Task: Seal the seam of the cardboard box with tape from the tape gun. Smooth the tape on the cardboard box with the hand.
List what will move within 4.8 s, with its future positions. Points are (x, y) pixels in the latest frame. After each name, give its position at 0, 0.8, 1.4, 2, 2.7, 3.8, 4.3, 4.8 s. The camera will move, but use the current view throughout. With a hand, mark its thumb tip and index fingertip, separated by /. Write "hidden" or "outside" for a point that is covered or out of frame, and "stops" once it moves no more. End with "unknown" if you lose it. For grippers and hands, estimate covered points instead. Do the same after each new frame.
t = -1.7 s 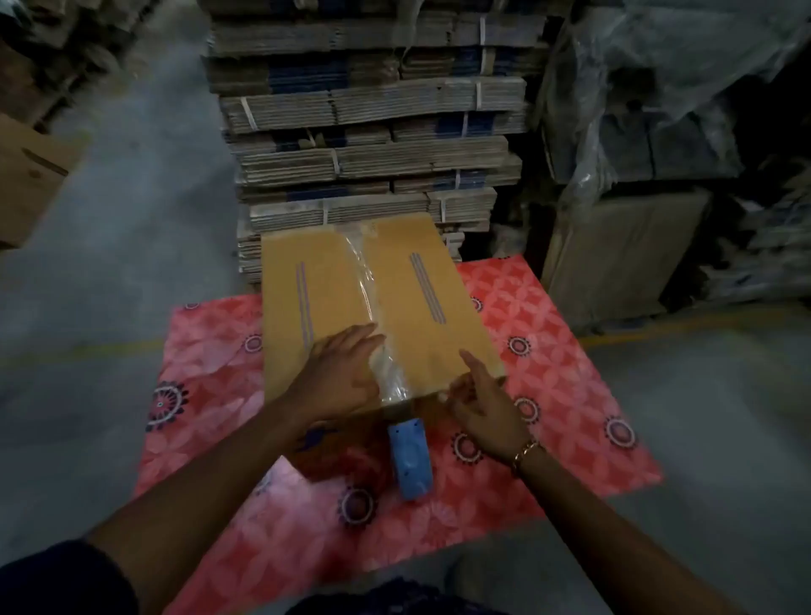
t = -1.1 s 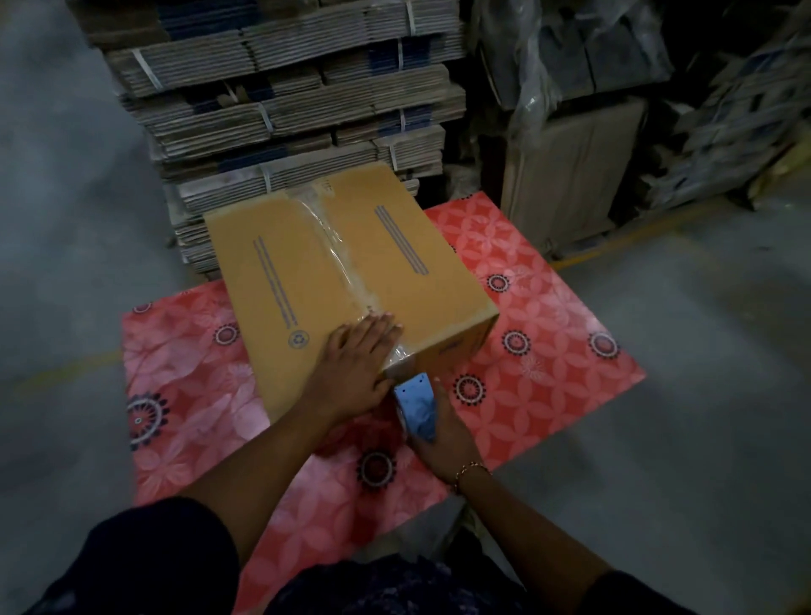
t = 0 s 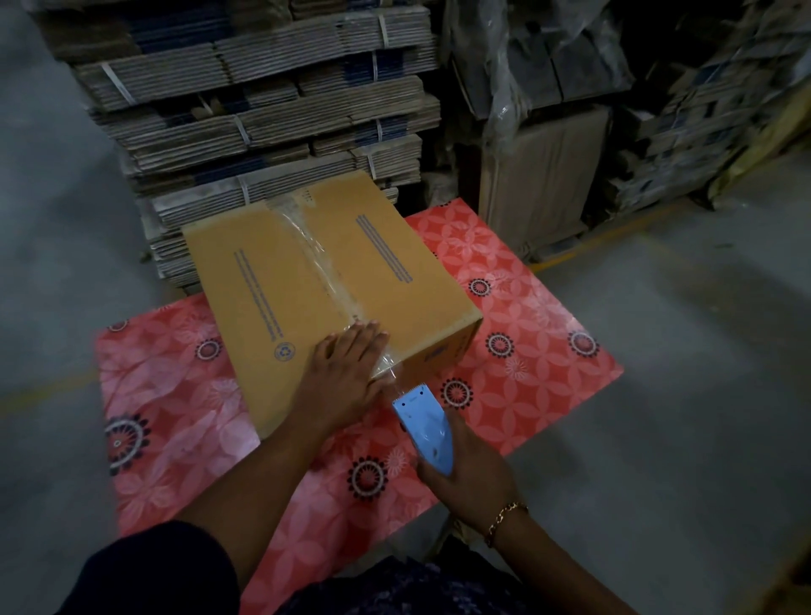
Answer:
blue tape gun with clear tape roll: (427, 431) (443, 456) (409, 452) (416, 452) stops
left hand: (386, 374)/(378, 334) (387, 371)/(377, 332) (386, 375)/(379, 332) (387, 374)/(381, 331) (371, 379)/(400, 354) (395, 362)/(360, 336) (384, 381)/(360, 334) (390, 367)/(361, 328)
right hand: (416, 457)/(441, 403) (442, 486)/(452, 437) (426, 487)/(403, 438) (407, 382)/(408, 386) (400, 376)/(403, 382) (421, 355)/(424, 327) (388, 371)/(376, 323) (391, 367)/(376, 325)

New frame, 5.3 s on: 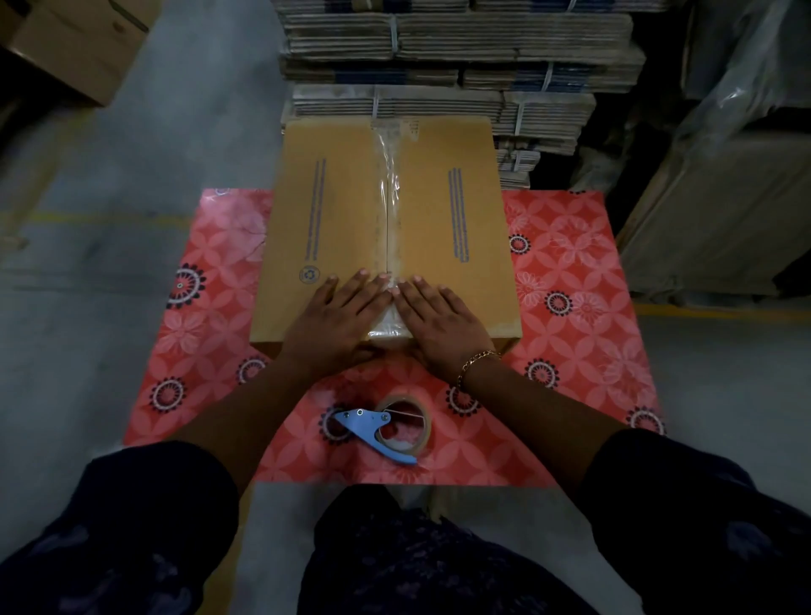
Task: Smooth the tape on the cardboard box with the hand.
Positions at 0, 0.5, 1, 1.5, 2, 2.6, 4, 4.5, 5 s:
brown cardboard box: (387, 231) (387, 231) (387, 231) (387, 231) (387, 231) (387, 231) (297, 246) stops
blue tape gun with clear tape roll: (387, 429) (387, 429) (387, 429) (387, 429) (387, 429) (387, 429) (387, 429) (379, 429) (332, 309)
left hand: (384, 347)/(382, 289) (390, 339)/(384, 291) (388, 343)/(383, 290) (374, 350)/(386, 289) (388, 343)/(386, 289) (381, 349)/(386, 284) (231, 314)/(213, 283) (301, 323)/(290, 291) (308, 261)/(351, 304)
right hand: (406, 341)/(401, 290) (399, 340)/(403, 290) (396, 343)/(400, 286) (400, 340)/(403, 290) (410, 347)/(402, 289) (406, 347)/(404, 282) (438, 348)/(432, 374) (401, 432)/(416, 430) (365, 272)/(340, 253)

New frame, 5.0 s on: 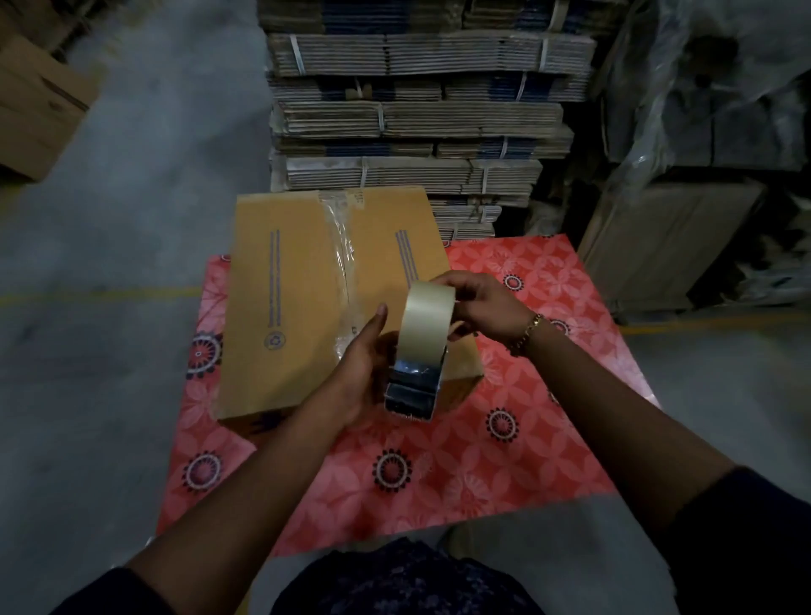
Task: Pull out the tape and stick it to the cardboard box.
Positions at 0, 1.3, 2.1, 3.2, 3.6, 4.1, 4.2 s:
blue tape gun with clear tape roll: (421, 349) (366, 301) (434, 322) stops
left hand: (391, 309)/(428, 344) (355, 291)/(368, 294) (414, 319)/(415, 308) (430, 393)/(434, 391) (429, 398)/(438, 392) (433, 407)/(438, 385) (436, 403)/(440, 393)
right hand: (445, 313)/(426, 298) (388, 361)/(381, 384) (456, 407)/(445, 422) (471, 386)/(451, 414) (459, 403)/(461, 388) (460, 395)/(464, 394) (460, 397)/(463, 394)

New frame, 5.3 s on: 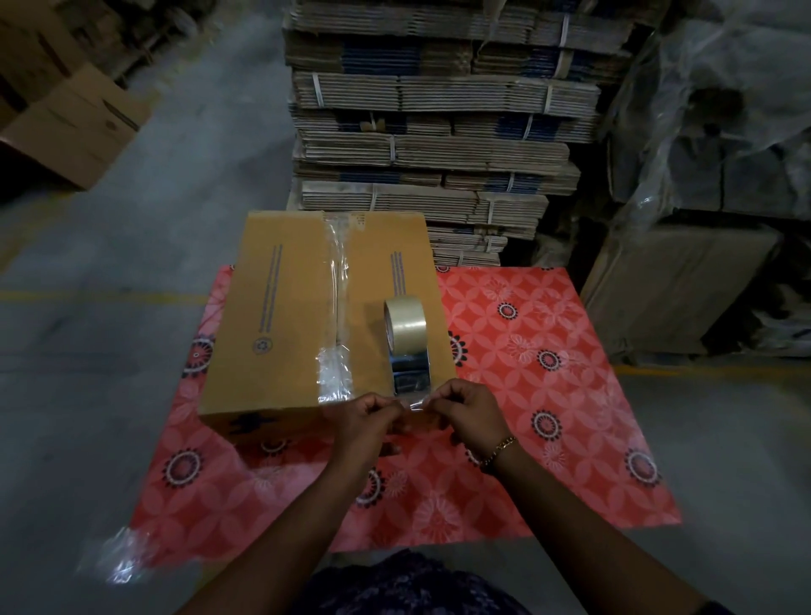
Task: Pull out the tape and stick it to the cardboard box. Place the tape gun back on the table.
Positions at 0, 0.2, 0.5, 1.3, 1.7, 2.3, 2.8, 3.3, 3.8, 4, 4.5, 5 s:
brown cardboard box: (332, 317) (332, 317) (332, 317) (332, 317) (332, 317) (332, 317) (332, 317) (332, 317) (330, 320) (332, 313) (345, 306) (345, 306)
blue tape gun with clear tape roll: (407, 342) (407, 342) (407, 342) (407, 342) (407, 342) (407, 342) (407, 342) (417, 338) (527, 361) (549, 370) (555, 346) (555, 344)
left hand: (400, 406)/(402, 409) (404, 406)/(397, 412) (408, 404)/(388, 408) (416, 396)/(421, 415) (411, 404)/(422, 414) (407, 411)/(411, 423) (385, 406)/(383, 418) (380, 367)/(380, 367) (464, 359)/(451, 338) (460, 365)/(446, 335) stops
right hand: (431, 404)/(432, 409) (426, 404)/(430, 411) (429, 398)/(435, 391) (420, 407)/(421, 416) (429, 404)/(422, 415) (431, 404)/(427, 417) (438, 381)/(453, 362) (404, 374)/(432, 345) (514, 387)/(517, 379) (532, 385)/(535, 376) (545, 367)/(549, 363) (557, 359)/(564, 359)

